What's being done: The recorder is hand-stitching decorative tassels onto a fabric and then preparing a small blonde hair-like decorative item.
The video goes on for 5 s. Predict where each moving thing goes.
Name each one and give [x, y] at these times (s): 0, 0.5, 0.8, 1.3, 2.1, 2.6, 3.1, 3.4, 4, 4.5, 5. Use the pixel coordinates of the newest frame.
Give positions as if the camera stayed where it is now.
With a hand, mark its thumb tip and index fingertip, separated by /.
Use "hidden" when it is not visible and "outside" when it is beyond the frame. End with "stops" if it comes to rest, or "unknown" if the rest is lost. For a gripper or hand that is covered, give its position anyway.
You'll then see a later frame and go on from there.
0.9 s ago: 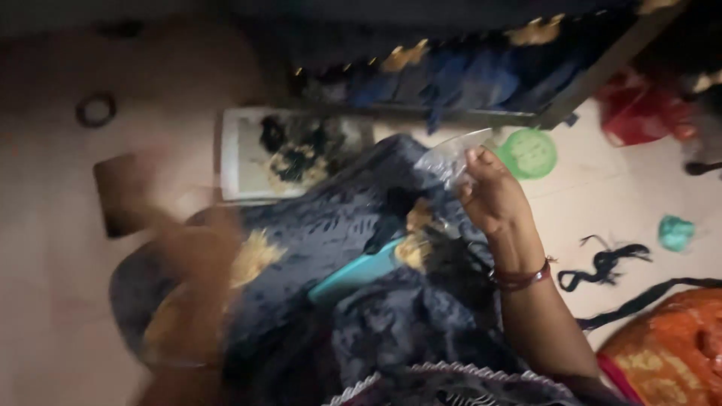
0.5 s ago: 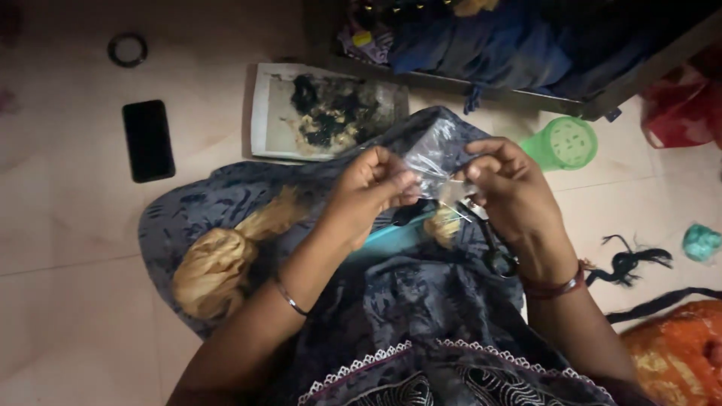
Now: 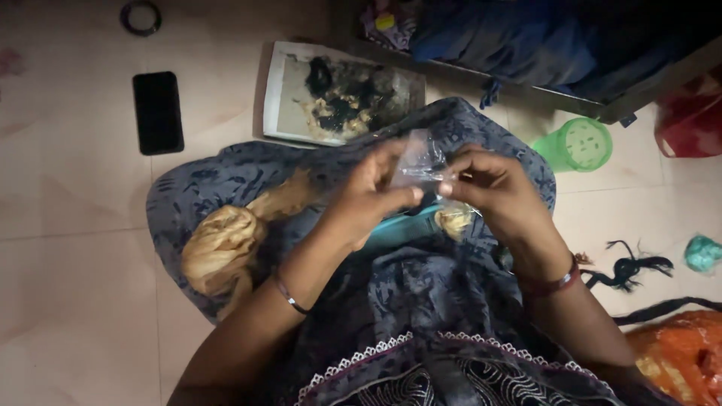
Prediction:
small clear plastic bag: [424, 169] [396, 181] [381, 163] [365, 170] [141, 250] [245, 177] [364, 145] [364, 145] [371, 145] [371, 146] [360, 152]
large bundle of golden thread: [228, 242] [228, 242] [228, 242] [228, 242] [251, 225] [333, 221] [380, 200] [404, 185] [414, 184] [400, 187] [393, 186]
left hand: [418, 194]/[418, 158] [376, 168]/[357, 161] [395, 186]/[386, 175] [365, 198]/[348, 199] [123, 243]/[125, 224] [260, 186]/[252, 168] [372, 180]/[372, 140] [379, 188]/[395, 144] [381, 181]/[403, 150] [386, 181]/[396, 140] [374, 183]/[385, 143]
right hand: [445, 188]/[443, 176] [442, 191]/[430, 179] [417, 205]/[408, 177] [392, 201]/[390, 182] [268, 255]/[236, 200] [358, 220]/[333, 198] [386, 207]/[381, 187] [388, 186]/[402, 172] [395, 182]/[418, 171] [399, 197]/[396, 174] [402, 191]/[389, 170]

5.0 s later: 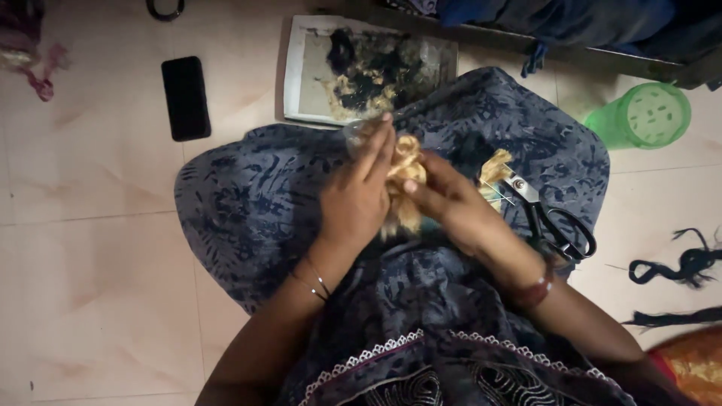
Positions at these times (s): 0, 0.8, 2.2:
small clear plastic bag: [368, 140] [396, 174] [373, 198]
large bundle of golden thread: [404, 175] [407, 205] [368, 194]
left hand: [383, 171]/[393, 130] [396, 190]/[405, 146] [393, 195]/[395, 187]
right hand: [410, 180]/[399, 157] [397, 201]/[390, 182] [409, 230]/[402, 193]

